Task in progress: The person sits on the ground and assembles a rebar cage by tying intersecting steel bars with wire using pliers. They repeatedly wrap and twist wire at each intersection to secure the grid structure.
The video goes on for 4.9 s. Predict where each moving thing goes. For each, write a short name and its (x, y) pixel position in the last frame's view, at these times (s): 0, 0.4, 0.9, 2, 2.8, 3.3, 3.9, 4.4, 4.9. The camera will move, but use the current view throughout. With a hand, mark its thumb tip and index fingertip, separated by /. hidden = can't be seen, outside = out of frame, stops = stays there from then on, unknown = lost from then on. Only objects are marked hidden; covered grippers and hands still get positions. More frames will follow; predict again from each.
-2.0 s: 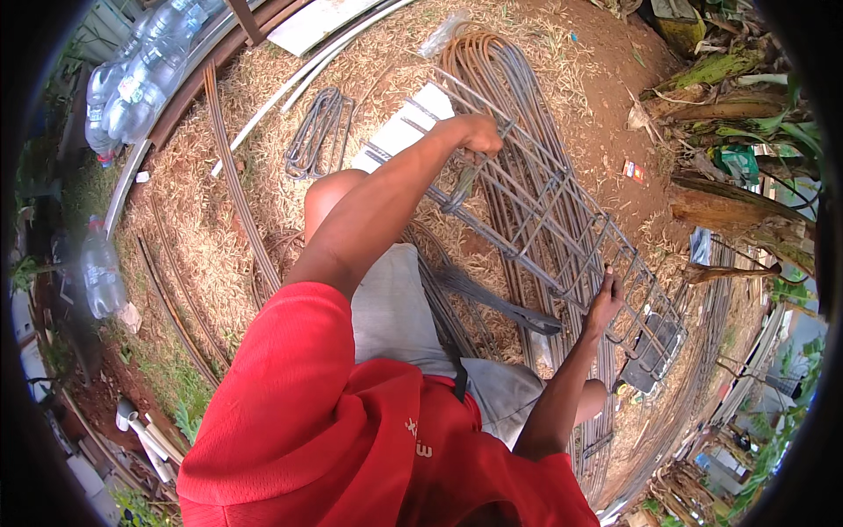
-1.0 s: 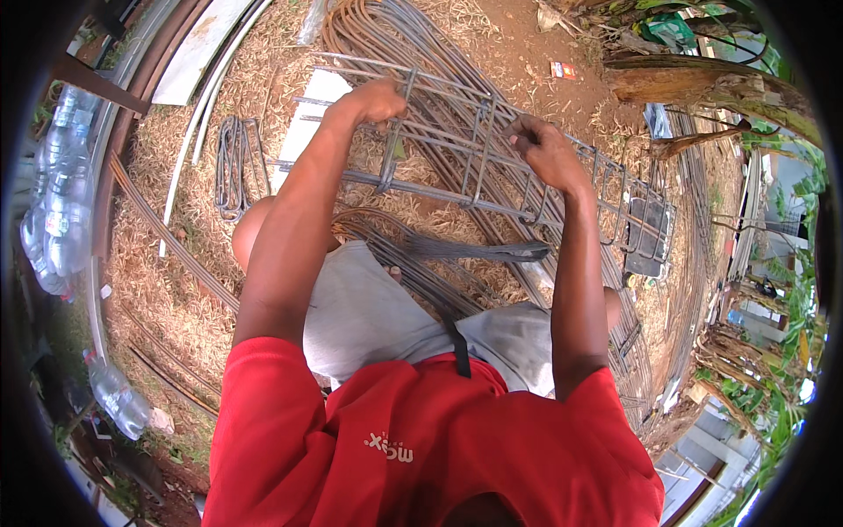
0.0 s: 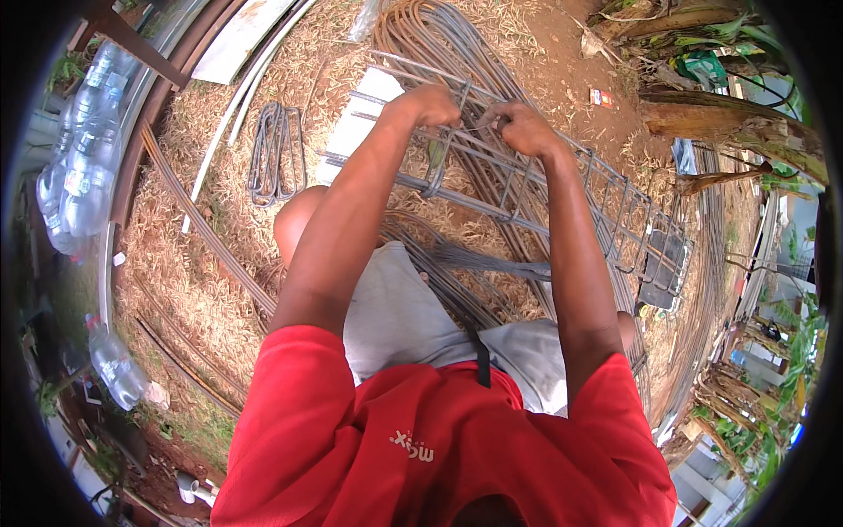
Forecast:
thin strand of tie wire: (487, 121) (473, 119) (473, 119) (460, 135) (471, 133) (473, 131) (470, 128) (447, 122) hidden
left hand: (454, 124)/(441, 121) (456, 125)/(444, 120) (453, 123)/(446, 124) (467, 126)/(465, 126) (461, 124)/(458, 132) (463, 121)/(459, 129) (460, 122)/(457, 131) (450, 114)/(444, 121) (430, 102)/(422, 111)
right hand: (505, 135)/(482, 124) (490, 121)/(479, 118) (484, 125)/(478, 118) (441, 145)/(471, 130) (473, 133)/(470, 136) (471, 123)/(469, 125) (466, 139)/(476, 126) (451, 121)/(459, 135) (628, 251)/(624, 253)

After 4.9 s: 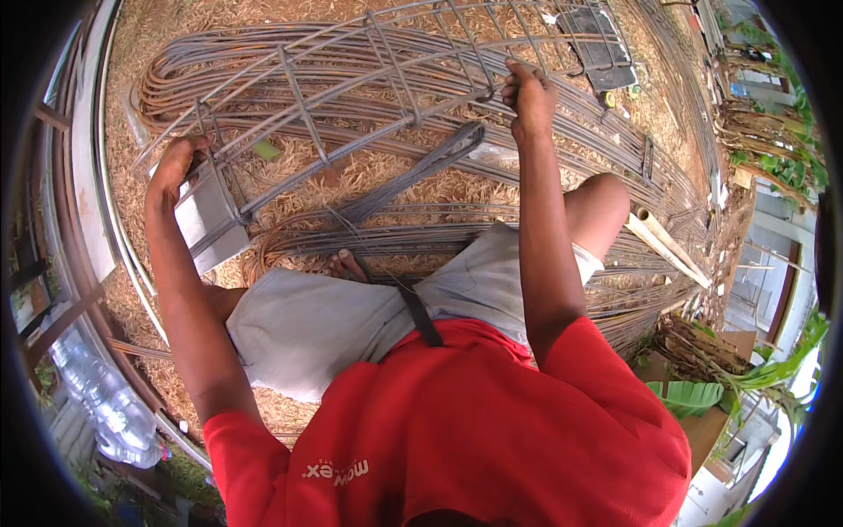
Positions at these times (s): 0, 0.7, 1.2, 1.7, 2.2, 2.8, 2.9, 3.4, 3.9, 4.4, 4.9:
long black-handled pliers with yellow bands: hidden (512, 127) (518, 127) (591, 118) outside (310, 107) (292, 110) (241, 110) (266, 135) (265, 107) (256, 105)
left hand: (201, 140)/(208, 149) (184, 144)/(191, 153) (193, 144)/(201, 154) (211, 142)/(217, 144) (219, 137)/(221, 143) (226, 127)/(235, 127) (226, 126)/(238, 124) (222, 125)/(235, 123) (228, 121)/(242, 109) (243, 103)/(251, 96) (238, 107)/(249, 98)
right hand: (508, 64)/(506, 70) (505, 133)/(507, 123) (508, 132)/(512, 129) (577, 144)/(573, 138) outside (335, 96)/(319, 96) (321, 98)/(304, 96) (248, 103)/(258, 90) (279, 155)/(278, 114) (250, 126)/(294, 100) (237, 126)/(287, 90)

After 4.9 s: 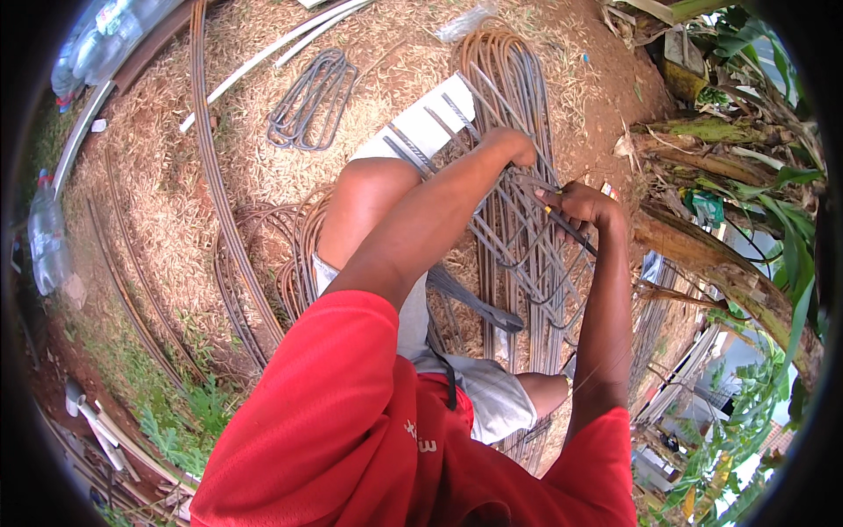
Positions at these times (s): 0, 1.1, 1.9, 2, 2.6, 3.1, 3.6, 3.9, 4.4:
long black-handled pliers with yellow bands: (547, 204) (581, 175) (596, 191) (599, 191) (573, 230) (599, 238) (517, 252) (496, 240) (549, 271)
thin strand of tie wire: hidden (380, 193) (374, 227) (372, 224) hidden hidden (563, 295) (555, 275) (606, 313)
left hand: (515, 162)/(513, 162) (546, 194)/(554, 170) (565, 206)/(552, 186) (566, 210)/(553, 188) (531, 236)/(544, 210) (579, 252)/(588, 224) (515, 234)/(534, 239) (512, 243)/(520, 230) (601, 277)/(588, 276)
right hand: (535, 195)/(555, 222) (606, 165)/(606, 165) (652, 170)/(620, 170) (657, 171)/(622, 174) (617, 242)/(600, 249) (589, 283)/(594, 258) (585, 329)/(578, 328) (578, 309)/(571, 305) (616, 345)/(613, 339)

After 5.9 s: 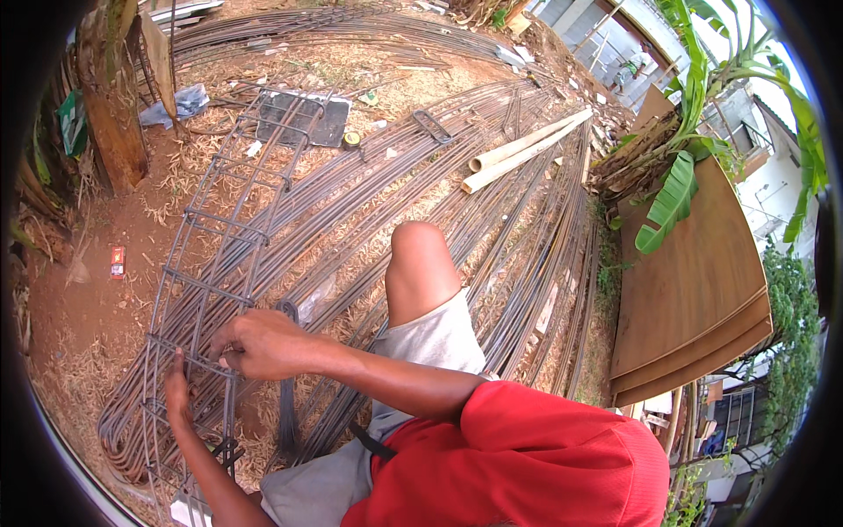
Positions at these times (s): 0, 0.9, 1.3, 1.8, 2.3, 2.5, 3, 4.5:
thin strand of tie wire: (204, 358) (209, 324) (203, 332) (202, 341) (197, 342) (195, 340) (187, 345) (185, 334)
left hand: (177, 348)/(191, 368) (189, 338)/(196, 357) (184, 334)/(195, 347) (184, 345)/(187, 345) (188, 341)/(187, 346) (187, 341)/(186, 346) (183, 341)/(185, 346) (178, 335)/(184, 338)
right hand: (231, 358)/(220, 351) (237, 316)/(229, 310) (216, 328)/(213, 332) (207, 337)/(209, 342) (200, 336)/(203, 343) (197, 337)/(198, 344) (188, 342)/(188, 349) (185, 342)/(192, 330)

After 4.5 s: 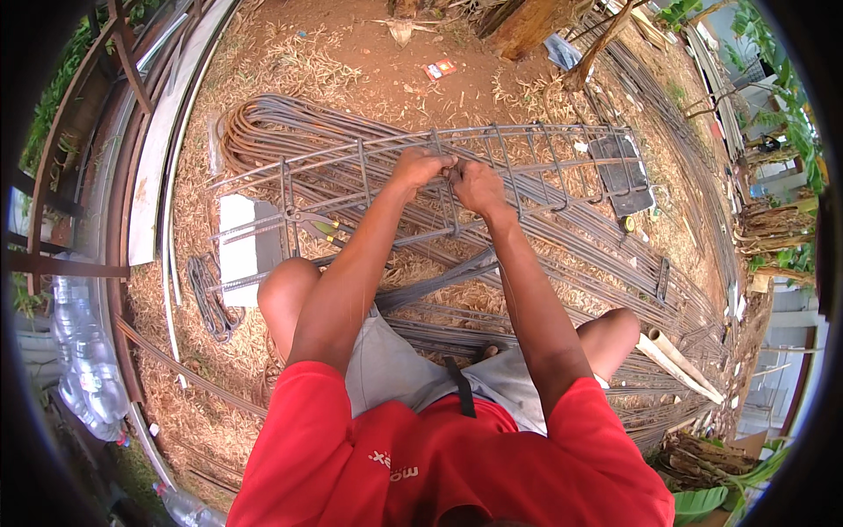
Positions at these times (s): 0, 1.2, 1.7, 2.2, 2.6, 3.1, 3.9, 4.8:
long black-handled pliers with yellow bands: (332, 233) (332, 233) (419, 265) (515, 231) (503, 179) (499, 175) (494, 180) (484, 181)
thin strand of tie wire: (454, 169) hidden hidden (474, 348) (609, 350) hidden hidden hidden
right hand: (451, 172)/(458, 173) (381, 261)/(379, 224) (454, 290)/(454, 267) (509, 260)/(506, 248) (527, 187)/(519, 187) (532, 174)/(515, 182) (522, 180)/(514, 167) (511, 198)/(503, 174)

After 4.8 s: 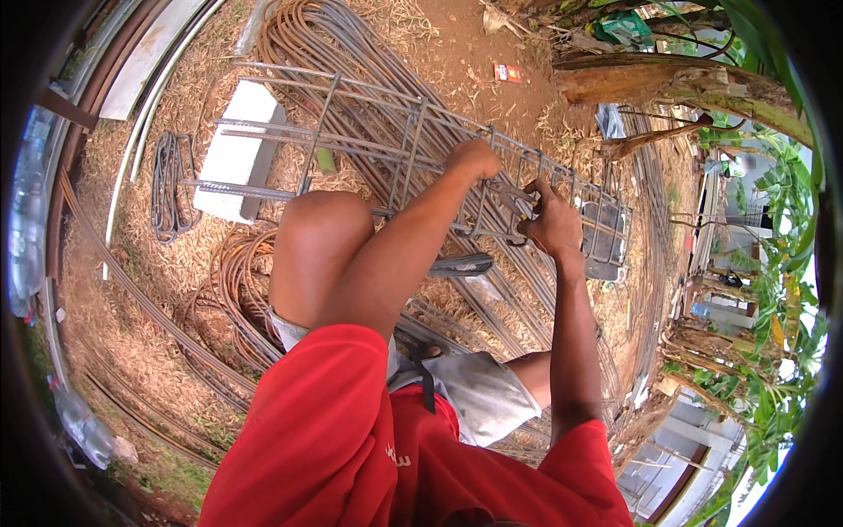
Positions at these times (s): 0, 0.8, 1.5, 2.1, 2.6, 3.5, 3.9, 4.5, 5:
long black-handled pliers with yellow bands: (519, 200) (520, 192) (531, 211) (546, 184) (541, 152) (557, 166) (567, 166) (555, 209) (545, 229)
left hand: (487, 167)/(480, 175) (486, 167)/(477, 171) (507, 210)/(527, 175) (527, 196)/(533, 164) (530, 172)/(524, 154) (553, 182)/(549, 166) (560, 188)/(546, 172) (543, 212)/(540, 199) (518, 238)/(512, 221)
right hand: (530, 226)/(532, 201) (521, 198)/(526, 200) (523, 237)/(519, 204) (571, 187)/(586, 175) (579, 126)/(591, 125) (596, 143)/(590, 151) (620, 142)/(591, 151) (608, 210)/(596, 216) (551, 253)/(598, 212)

